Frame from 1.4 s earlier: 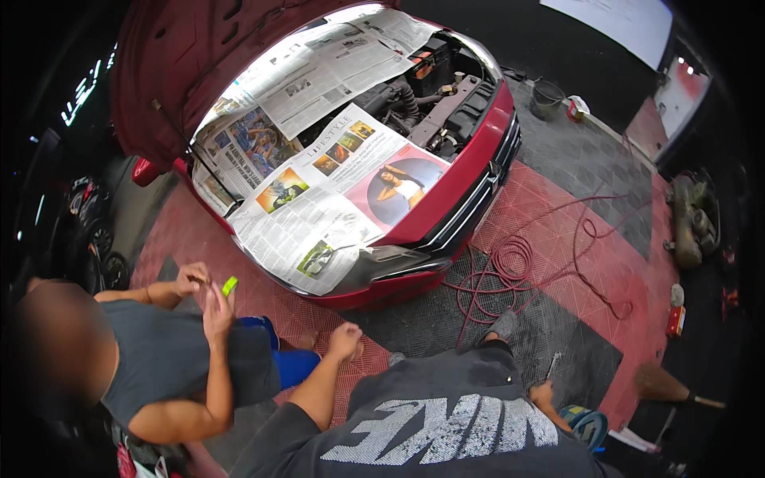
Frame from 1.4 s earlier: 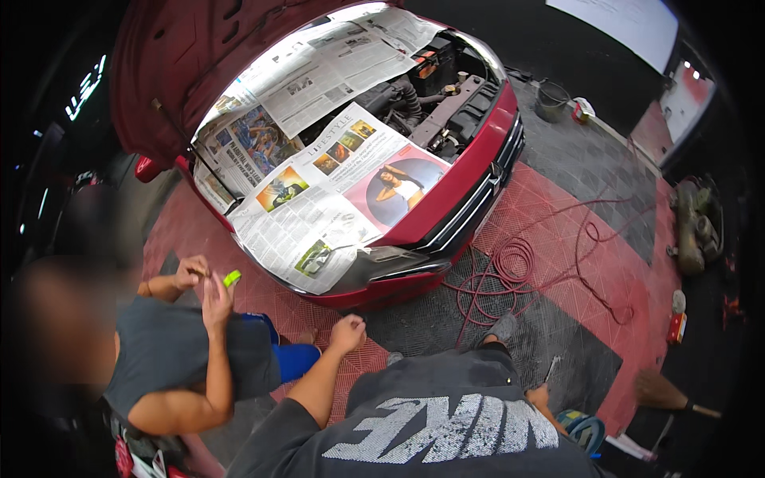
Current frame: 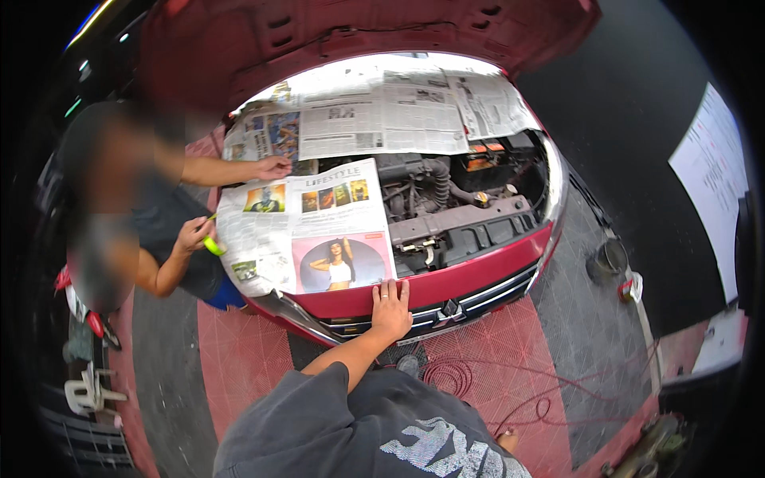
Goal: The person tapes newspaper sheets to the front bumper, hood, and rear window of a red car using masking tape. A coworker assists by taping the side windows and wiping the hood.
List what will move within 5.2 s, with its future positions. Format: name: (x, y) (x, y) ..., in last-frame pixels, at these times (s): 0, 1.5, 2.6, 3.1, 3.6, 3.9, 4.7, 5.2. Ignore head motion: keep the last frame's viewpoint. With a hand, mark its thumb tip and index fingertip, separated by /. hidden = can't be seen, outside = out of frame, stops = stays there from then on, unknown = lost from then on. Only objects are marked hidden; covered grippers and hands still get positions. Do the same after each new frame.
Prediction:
cream masking tape roll: hidden hidden hidden hidden hidden (404, 441) (362, 474) (354, 467)
left hand: (412, 314)/(405, 281) (318, 459)/(304, 450) (303, 445)/(296, 437) (316, 456)/(310, 450) (315, 464)/(314, 462) (312, 463)/(310, 461) (311, 459)/(307, 456) (312, 465)/(308, 463)
right hand: (505, 431)/(507, 426) (479, 409)/(480, 408) (452, 443)/(452, 437) (468, 434)/(464, 430) (459, 438)/(455, 433) (403, 459)/(402, 457) outside outside

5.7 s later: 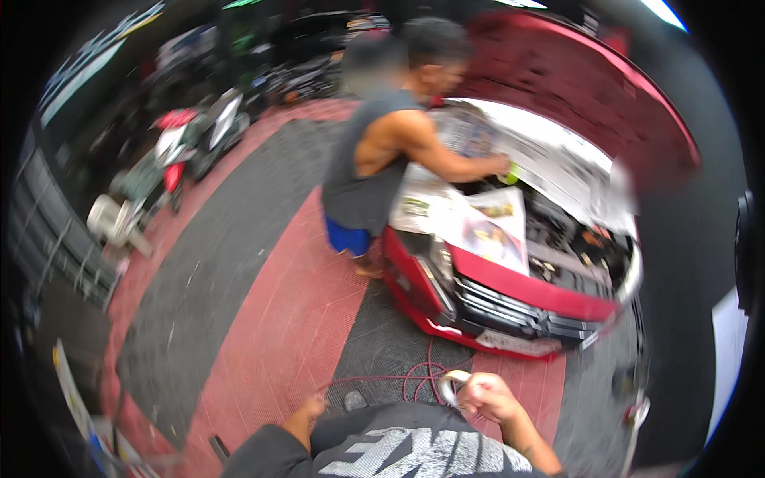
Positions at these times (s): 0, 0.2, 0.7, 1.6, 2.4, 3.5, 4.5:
cream masking tape roll: (454, 387) hidden hidden (313, 248) hidden hidden (137, 172)
newspaper sheet with colorful ad and crossword: hidden (135, 208) (135, 208) (135, 208) (135, 208) (135, 208) (133, 181)
left hand: (330, 401)/(326, 400) (325, 387)/(321, 386) (272, 430)/(270, 432) (206, 339)/(206, 343) (141, 237)/(141, 241) (129, 213)/(129, 214) (129, 180)/(131, 178)
right hand: (469, 390)/(471, 397) (472, 363)/(476, 369) (429, 376)/(434, 380) (301, 247)/(306, 251) (225, 210)/(228, 213) (174, 182)/(174, 184) (130, 183)/(135, 176)

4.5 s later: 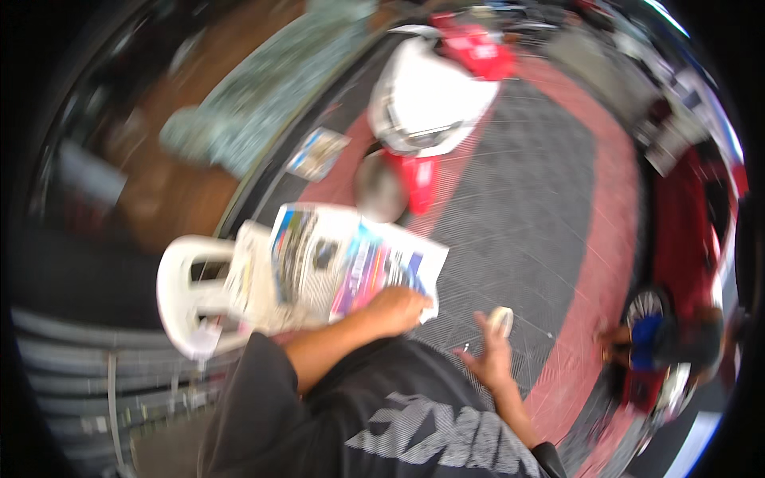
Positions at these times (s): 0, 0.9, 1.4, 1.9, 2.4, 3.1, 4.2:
cream masking tape roll: (500, 321) (576, 451) (661, 375) (679, 296) (698, 248) (693, 185) (698, 185)
newspaper sheet with colorful ad and crossword: (356, 263) (530, 431) (639, 310) (651, 251) (666, 215) (680, 179) (689, 183)
left hand: (413, 318)/(422, 309) (546, 427)/(546, 419) (670, 277)/(660, 278) (670, 218)/(665, 220) (673, 191)/(669, 188) (687, 182)/(690, 178) (698, 178)/(698, 181)
right hand: (459, 350)/(475, 322) (554, 452)/(561, 448) (650, 372)/(650, 373) (673, 295)/(671, 293) (691, 238)/(691, 243) (692, 181)/(690, 181) (698, 184)/(696, 180)

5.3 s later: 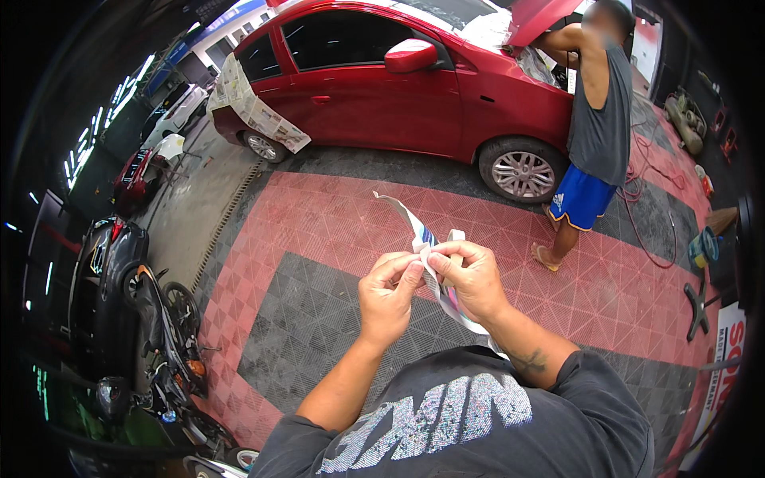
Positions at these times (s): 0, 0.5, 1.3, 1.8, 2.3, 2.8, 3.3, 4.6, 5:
cream masking tape roll: (455, 243) (455, 245) hidden hidden (380, 170) (326, 125) (292, 120) (336, 56) (345, 40)
newspaper sheet with colorful ad and crossword: (430, 261) (424, 257) (405, 289) (315, 314) (253, 320) (253, 222) (261, 147) (293, 98) (303, 74)
left hand: (416, 266)/(422, 259) (420, 273)/(425, 267) (411, 280)/(417, 277) (283, 355)/(284, 351) (195, 365)/(184, 363) (196, 227)/(163, 235) (242, 144)/(242, 143) (278, 95)/(279, 93) (283, 74)/(285, 70)
right hand: (431, 259)/(427, 256) (431, 267)/(428, 262) (408, 294)/(410, 265) (352, 276)/(346, 279) (360, 179)/(361, 186) (308, 137)/(311, 140) (271, 141)/(271, 130) (330, 71)/(331, 69) (339, 51)/(340, 48)

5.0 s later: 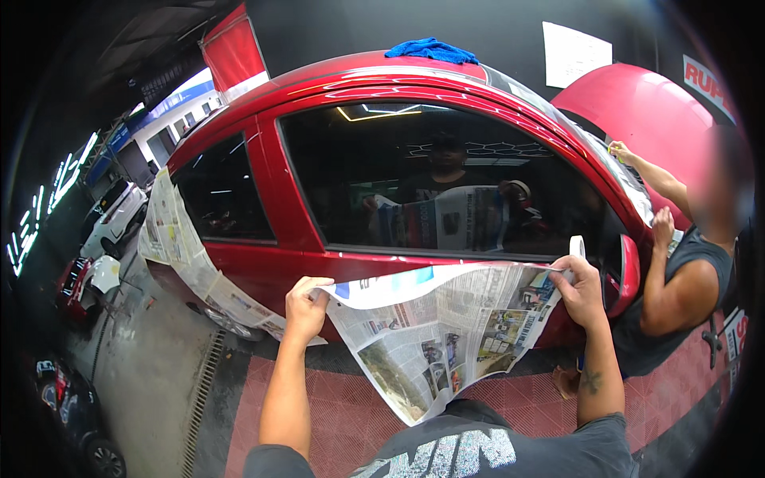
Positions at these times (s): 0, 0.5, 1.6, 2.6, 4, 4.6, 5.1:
cream masking tape roll: (577, 251) (560, 146) (564, 163) (591, 174) (561, 191) (558, 185) (572, 191)
newspaper sheet with colorful ad and crossword: (436, 329) (420, 203) (407, 190) (418, 196) (407, 217) (413, 208) (425, 200)
left hand: (324, 287)/(329, 277) (317, 152)/(320, 145) (321, 137)/(329, 126) (443, 178)/(444, 140) (347, 287)/(362, 262) (437, 184)/(436, 149) (440, 176)/(436, 139)
right hand: (554, 275)/(559, 269) (534, 164)/(533, 159) (541, 173)/(538, 168) (556, 167)/(550, 154) (517, 177)/(542, 155) (516, 176)/(539, 148) (529, 177)/(545, 153)

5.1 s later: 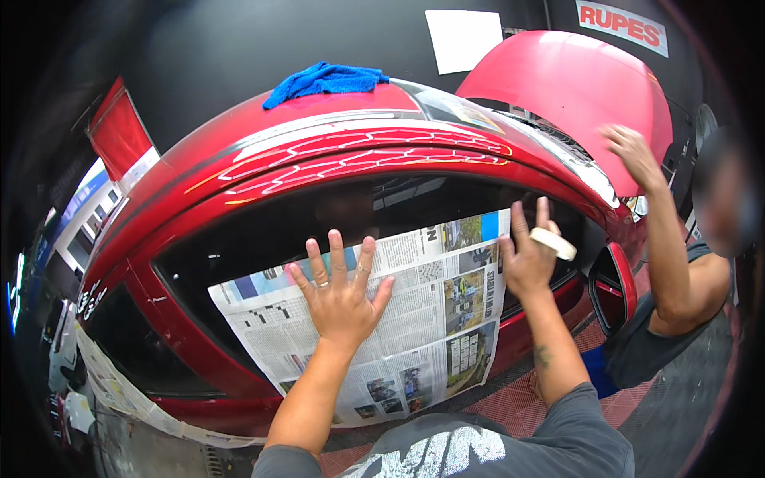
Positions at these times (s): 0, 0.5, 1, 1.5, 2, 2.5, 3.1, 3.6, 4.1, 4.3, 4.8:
cream masking tape roll: (552, 244) (355, 242) (360, 226) (350, 229) (345, 232) (346, 262) (335, 271) (373, 254) stops
newspaper sheet with colorful ad and crossword: (382, 323) (361, 338) (358, 335) (375, 329) (395, 321) (402, 326) (373, 328) (339, 344) (339, 341) (338, 341) (345, 336)
left hand: (387, 281)/(369, 240) (390, 292)/(369, 252) (291, 290)/(252, 268) (348, 269)/(333, 259) (343, 290)/(333, 292) (157, 317)/(157, 318) (187, 332)/(182, 329) (223, 276)/(223, 279) (231, 278)/(229, 280) (232, 277)/(229, 281) (287, 290)/(231, 274)
right hand: (495, 239)/(508, 205) (365, 278)/(355, 255) (357, 265)/(356, 253) (354, 272)/(345, 255) (343, 283)/(341, 257) (345, 306)/(372, 270) (338, 298)/(361, 260) (377, 261)/(387, 246) (374, 267)/(389, 253) stops

